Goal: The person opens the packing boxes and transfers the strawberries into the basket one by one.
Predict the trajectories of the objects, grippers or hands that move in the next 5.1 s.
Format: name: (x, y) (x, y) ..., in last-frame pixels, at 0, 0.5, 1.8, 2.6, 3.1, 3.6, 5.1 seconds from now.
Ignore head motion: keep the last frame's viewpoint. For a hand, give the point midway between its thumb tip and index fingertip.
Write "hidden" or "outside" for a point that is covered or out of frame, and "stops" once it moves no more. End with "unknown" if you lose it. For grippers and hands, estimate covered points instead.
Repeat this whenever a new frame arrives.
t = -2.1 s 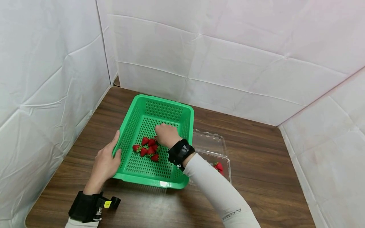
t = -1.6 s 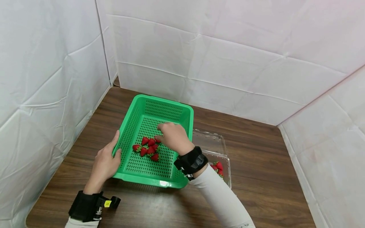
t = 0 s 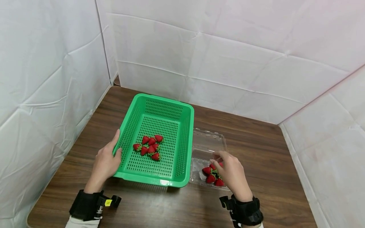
red strawberry: (206, 171) (206, 171) (206, 169) (205, 162) (204, 156) (196, 151) (161, 138)
right hand: (213, 157) (214, 161) (207, 169) (205, 162) (204, 157) (197, 152) (164, 140)

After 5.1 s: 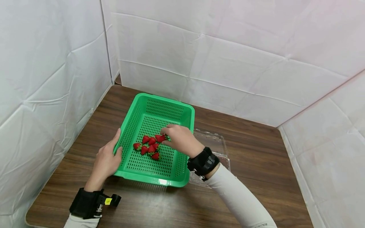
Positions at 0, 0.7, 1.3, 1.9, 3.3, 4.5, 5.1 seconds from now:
red strawberry: (161, 138) (148, 138) stops
right hand: (164, 140) (151, 142) (152, 141) (151, 140) (176, 143) (196, 151) (212, 161)

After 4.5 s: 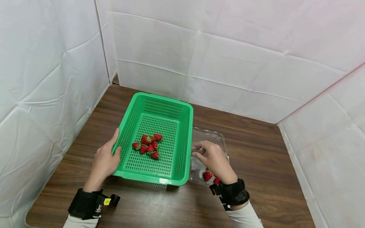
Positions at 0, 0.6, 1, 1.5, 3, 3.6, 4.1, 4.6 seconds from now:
red strawberry: hidden (210, 167) (210, 167) (209, 166) (204, 157) (197, 153) (186, 143) (170, 135)
right hand: (195, 149) (211, 159) (212, 165) (208, 167) (203, 157) (197, 153) (187, 144) (173, 136)

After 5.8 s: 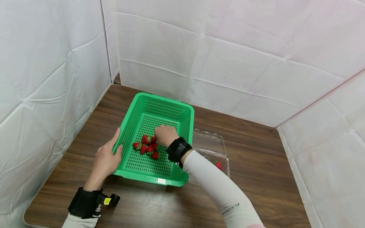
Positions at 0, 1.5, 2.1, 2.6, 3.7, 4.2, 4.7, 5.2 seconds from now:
red strawberry: (203, 178) (203, 178) (203, 178) (203, 178) (203, 178) (204, 177) (204, 176) (204, 165)
right hand: (162, 138) (170, 138) (188, 143) (197, 152) (205, 170) (202, 174) (202, 175) (204, 166)

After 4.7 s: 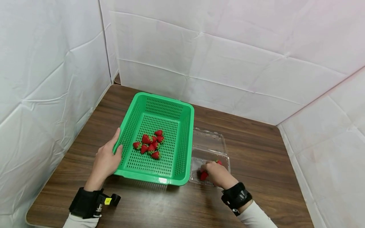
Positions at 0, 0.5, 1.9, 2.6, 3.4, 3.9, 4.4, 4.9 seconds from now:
red strawberry: (204, 175) (204, 164) (185, 145) (167, 140) hidden hidden (162, 150) (162, 150)
right hand: (203, 174) (205, 165) (186, 146) (169, 142) (164, 146) (163, 146) (165, 145) (168, 139)

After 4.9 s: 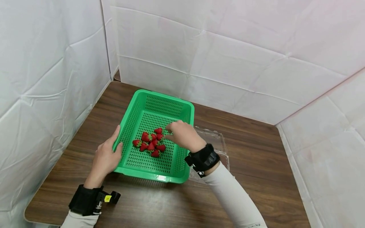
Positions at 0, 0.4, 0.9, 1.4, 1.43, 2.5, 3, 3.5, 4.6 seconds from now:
red strawberry: (218, 163) (218, 163) (218, 163) (218, 163) (218, 163) (215, 164) (214, 163) (211, 160) (205, 152)
right hand: (168, 137) (184, 137) (198, 145) (217, 153) (217, 154) (214, 162) (213, 164) (207, 158) (202, 152)

